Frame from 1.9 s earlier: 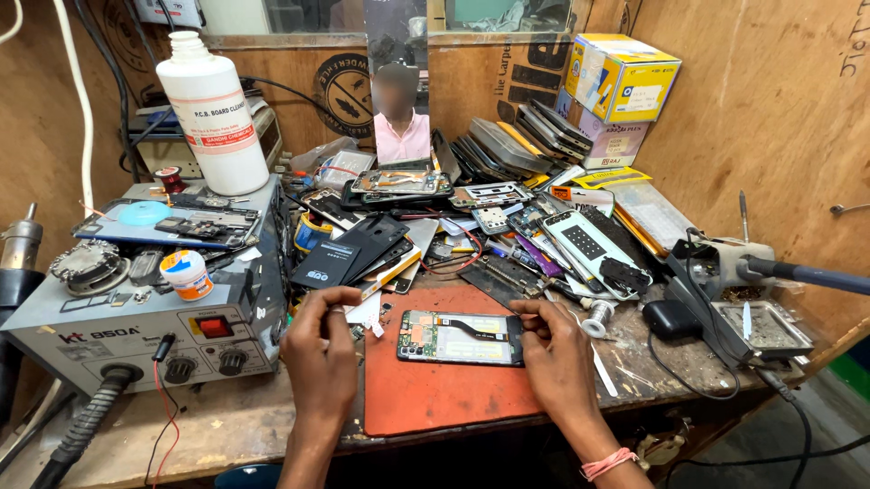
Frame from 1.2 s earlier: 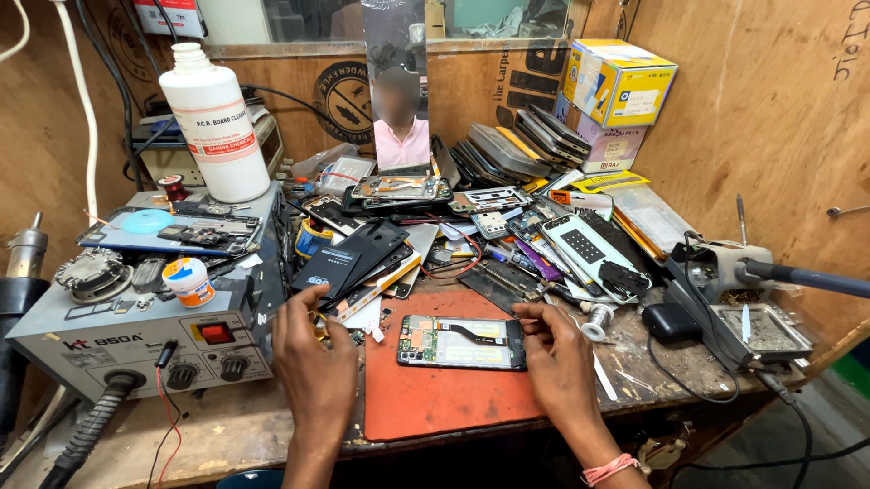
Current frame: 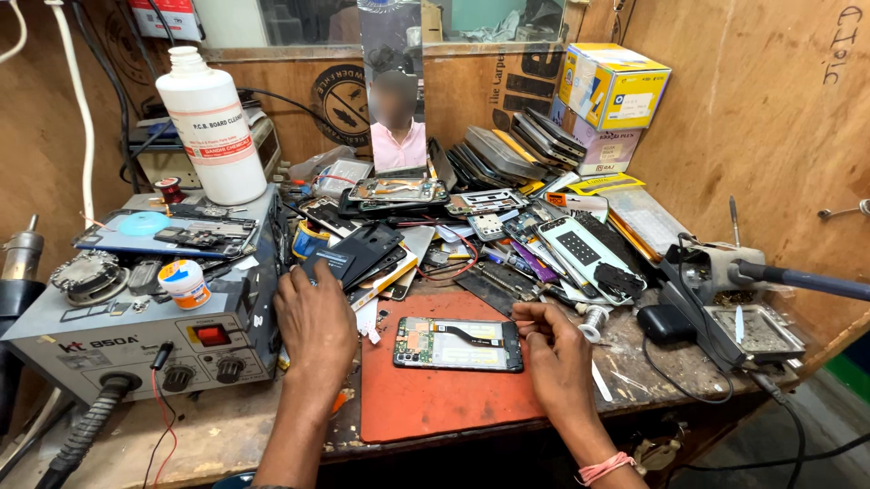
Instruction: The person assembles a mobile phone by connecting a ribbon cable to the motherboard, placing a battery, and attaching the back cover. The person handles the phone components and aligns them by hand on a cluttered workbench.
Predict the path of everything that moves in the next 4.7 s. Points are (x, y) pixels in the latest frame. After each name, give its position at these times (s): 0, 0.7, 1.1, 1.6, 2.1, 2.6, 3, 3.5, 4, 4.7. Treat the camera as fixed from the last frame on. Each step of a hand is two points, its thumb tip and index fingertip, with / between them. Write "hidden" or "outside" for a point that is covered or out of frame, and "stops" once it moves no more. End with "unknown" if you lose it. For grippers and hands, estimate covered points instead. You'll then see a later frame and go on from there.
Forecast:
black phone battery: (326, 265) (335, 260) (350, 268) (477, 312) (542, 310) stops
left hand: (339, 284)/(321, 269) (341, 285)/(309, 259) (339, 284)/(337, 261) (469, 331)/(457, 312) (419, 324)/(421, 321) (429, 330)/(423, 323) (428, 329)/(421, 324) (428, 328)/(422, 321) stops
right hand: (534, 335)/(518, 310) (517, 333)/(512, 313) (523, 328)/(515, 311) (496, 337)/(504, 306) (547, 305)/(540, 307) stops

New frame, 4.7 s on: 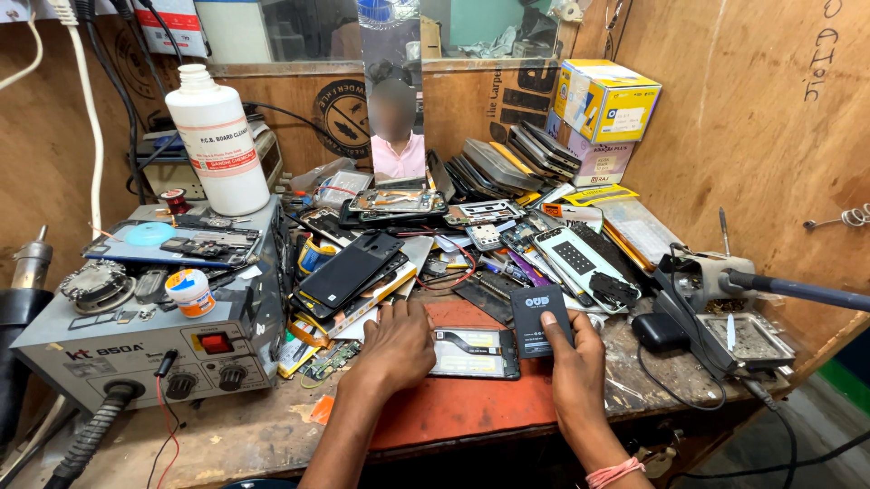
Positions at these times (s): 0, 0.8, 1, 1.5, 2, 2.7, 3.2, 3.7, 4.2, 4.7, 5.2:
black phone battery: (541, 321) (523, 327) (524, 326) (524, 325) (522, 326) (529, 321) (550, 309) (537, 311) stops
dark phone back cover: (348, 270) (361, 259) (363, 259) (358, 256) (396, 230) (461, 289) stops
straight black ribbon cable: hidden hidden hidden hidden hidden hidden hidden hidden (451, 304) (469, 330) (466, 332)
left hand: (421, 338)/(417, 325) (363, 282)/(338, 267) (359, 285)/(337, 268) (333, 283)/(339, 261) (369, 270)/(375, 243) (358, 290)/(359, 277) (342, 288)/(325, 285) (339, 288)/(330, 282) (431, 303)/(433, 299) (433, 316)/(447, 312) (411, 328)/(424, 318)
right hand: (548, 315)/(540, 317) (528, 321)/(523, 319) (529, 321)/(522, 317) (529, 318)/(522, 314) (530, 320)/(522, 317) (543, 317)/(531, 316) (560, 315)/(555, 308) (541, 327)/(571, 293) (495, 349)/(496, 316) (506, 337)/(505, 335) (507, 338)/(503, 336)

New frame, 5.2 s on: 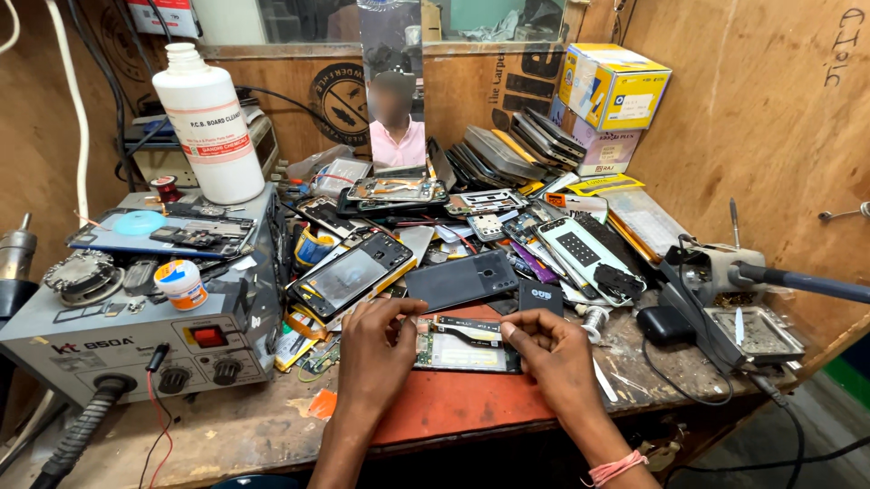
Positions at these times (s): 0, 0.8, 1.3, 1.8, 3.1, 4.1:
black phone battery: (541, 299) (541, 299) (541, 299) (541, 299) (541, 299) (440, 324)
straight black ribbon cable: (465, 323) (458, 345) (454, 320) (407, 310) (397, 319) (397, 319)
curved black and orange flex cable: (465, 340) (465, 340) (465, 340) (464, 340) (522, 300) (516, 301)
left hand: (408, 319)/(421, 309) (417, 348)/(423, 338) (423, 340)/(413, 339) (396, 329)/(395, 315) (514, 297)/(522, 292) (428, 313)/(421, 286)
right hand: (506, 330)/(502, 328) (504, 338)/(501, 340) (496, 337)/(494, 325) (478, 350)/(485, 339) (512, 329)/(518, 322) (501, 331)/(506, 331)

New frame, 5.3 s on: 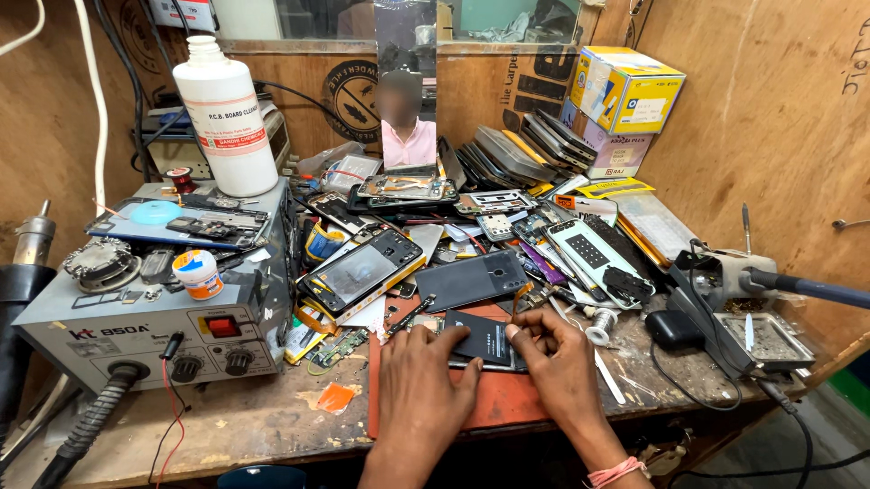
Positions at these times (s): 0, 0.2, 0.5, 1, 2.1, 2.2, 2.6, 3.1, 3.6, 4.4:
curved black and orange flex cable: (519, 299) (519, 300) (519, 300) (517, 297) (481, 325) (490, 319) (484, 319) (499, 295) (507, 296) (540, 305)
left hand: (478, 365)/(463, 327) (481, 365)/(467, 331) (476, 357)/(439, 326) (470, 355)/(442, 322) (443, 363)/(433, 332) (445, 367)/(435, 331) (455, 363)/(439, 319) (469, 361)/(448, 322) (473, 360)/(440, 317) (469, 372)/(453, 313)
right hand: (512, 332)/(513, 329) (511, 331)/(514, 329) (512, 331)/(514, 329) (511, 331)/(513, 329) (508, 337)/(511, 328) (506, 339)/(510, 329) (486, 346)/(497, 322) (499, 338)/(507, 328) (502, 336)/(509, 329) (520, 330)/(525, 313)

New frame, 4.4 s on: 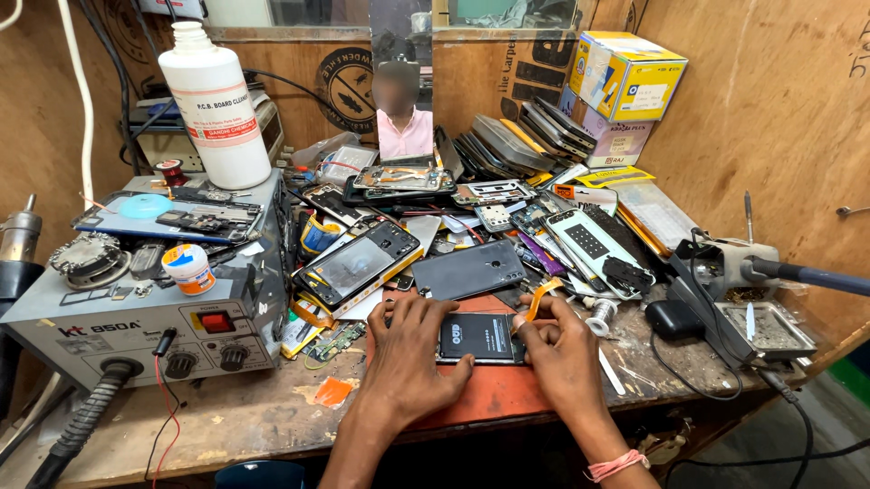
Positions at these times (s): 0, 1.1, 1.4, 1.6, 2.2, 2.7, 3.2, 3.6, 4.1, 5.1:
black phone battery: (476, 336) (481, 335) (476, 337) (476, 337) (476, 336) (477, 327) (477, 325) (471, 328) (445, 317) (462, 329)
curved black and orange flex cable: (538, 296) (537, 293) (531, 297) (535, 295) (533, 295) (479, 316) (480, 300) (509, 285) stops
left hand: (467, 364)/(450, 305) (453, 354)/(456, 355) (420, 327)/(434, 313) (424, 345)/(426, 334) (431, 337)/(422, 331) (448, 324)/(440, 317) (454, 340)/(458, 315) (453, 340)/(451, 318) (432, 314)/(410, 300) (439, 342)/(444, 321)
right hand: (518, 321)/(523, 305) (516, 320)/(524, 302) (514, 324)/(522, 306) (517, 321)/(525, 302) (511, 321)/(528, 302) (487, 338)/(501, 309) (500, 329)/(503, 320) (514, 320)/(514, 319) stops

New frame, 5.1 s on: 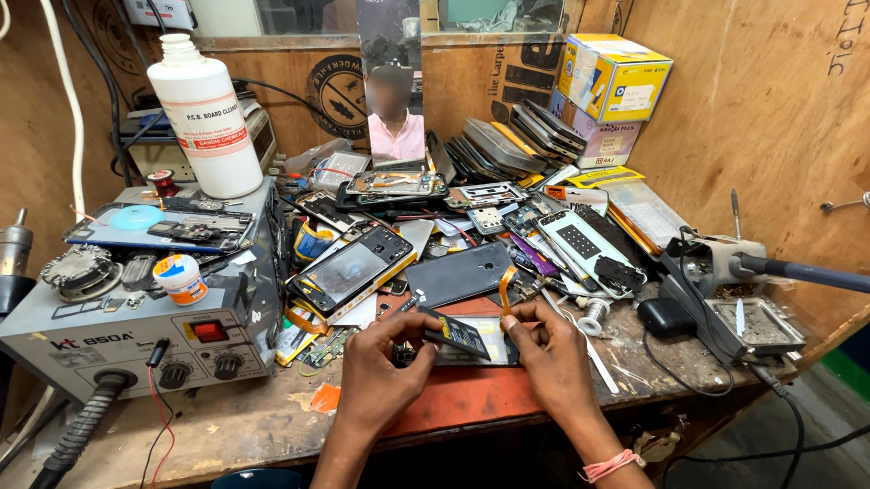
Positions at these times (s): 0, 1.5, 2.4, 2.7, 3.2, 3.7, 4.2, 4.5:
curved black and orange flex cable: (506, 288) (476, 326) (496, 294) (468, 328) stops
left hand: (431, 347)/(435, 325) (452, 360)/(448, 331) (451, 361)/(441, 340) (446, 354)/(439, 335) (412, 337)/(415, 323) (417, 342)/(425, 328) (418, 346)/(428, 330) (422, 350)/(429, 331)
right hand: (507, 321)/(507, 321) (486, 339)/(494, 318) (482, 342)/(494, 322) (492, 346)/(491, 321) stops

